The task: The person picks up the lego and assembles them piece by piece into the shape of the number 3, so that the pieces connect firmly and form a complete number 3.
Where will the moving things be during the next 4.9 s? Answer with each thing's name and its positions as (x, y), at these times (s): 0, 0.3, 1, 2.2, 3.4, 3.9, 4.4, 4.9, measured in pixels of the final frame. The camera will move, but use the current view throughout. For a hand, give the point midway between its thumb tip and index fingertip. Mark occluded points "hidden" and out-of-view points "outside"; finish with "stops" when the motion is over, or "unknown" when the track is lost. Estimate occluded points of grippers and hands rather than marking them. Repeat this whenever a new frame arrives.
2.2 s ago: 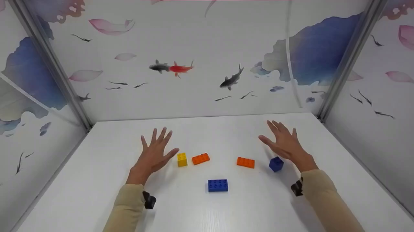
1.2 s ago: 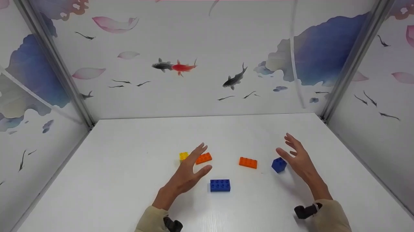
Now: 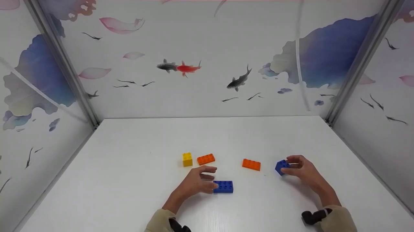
small blue square brick: (282, 168) (282, 167) (282, 166) (265, 158) (240, 164) (233, 171) (229, 178) (229, 180)
right hand: (286, 163) (285, 165) (284, 164) (267, 156) (243, 163) (236, 170) (232, 176) (232, 178)

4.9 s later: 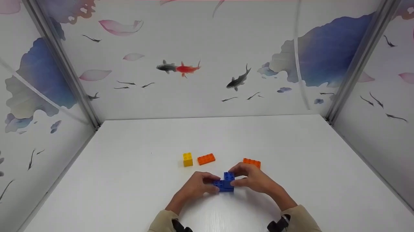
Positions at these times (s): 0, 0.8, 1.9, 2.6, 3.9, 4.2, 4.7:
right hand: (232, 177) (232, 180) (242, 166) (242, 165) (245, 164) (248, 161) (256, 158)

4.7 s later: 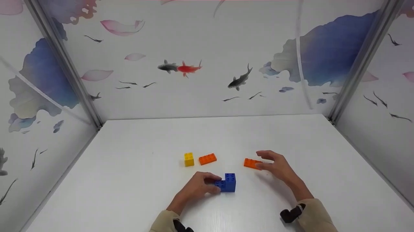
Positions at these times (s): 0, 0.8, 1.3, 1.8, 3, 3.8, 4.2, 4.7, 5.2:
flat orange brick: (253, 164) (253, 164) (249, 161) (240, 159) (226, 175) stops
left hand: (224, 184) (224, 184) (224, 184) (224, 184) (223, 185) (223, 185) (223, 184) (223, 184) (216, 176)
right hand: (258, 158) (259, 165) (255, 163) (247, 161) (233, 175) (231, 177) (231, 177) (231, 175) (230, 180)

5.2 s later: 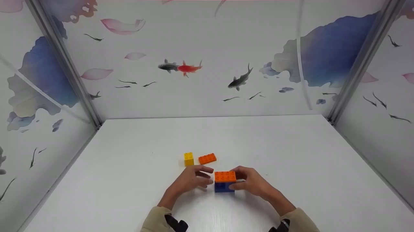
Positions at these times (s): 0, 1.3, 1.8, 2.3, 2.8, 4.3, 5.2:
yellow square brick: (189, 159) (189, 159) (191, 159) (191, 159) (207, 158) (232, 171) (231, 171)
left hand: (216, 176) (191, 158) (195, 158) (195, 157) (210, 156) (234, 169) (233, 169)

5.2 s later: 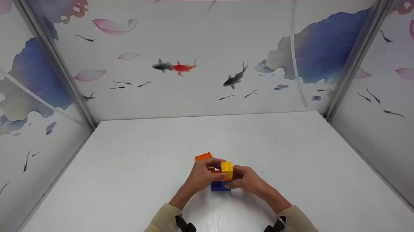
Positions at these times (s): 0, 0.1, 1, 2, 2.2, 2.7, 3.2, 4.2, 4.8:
flat orange brick: (203, 157) (203, 157) (203, 157) (203, 157) (203, 157) (204, 158) (203, 156) (216, 154) (221, 163)
left hand: (229, 168) (229, 168) (230, 169) (206, 149) (205, 151) (205, 154) (205, 154) (216, 154) (222, 162)

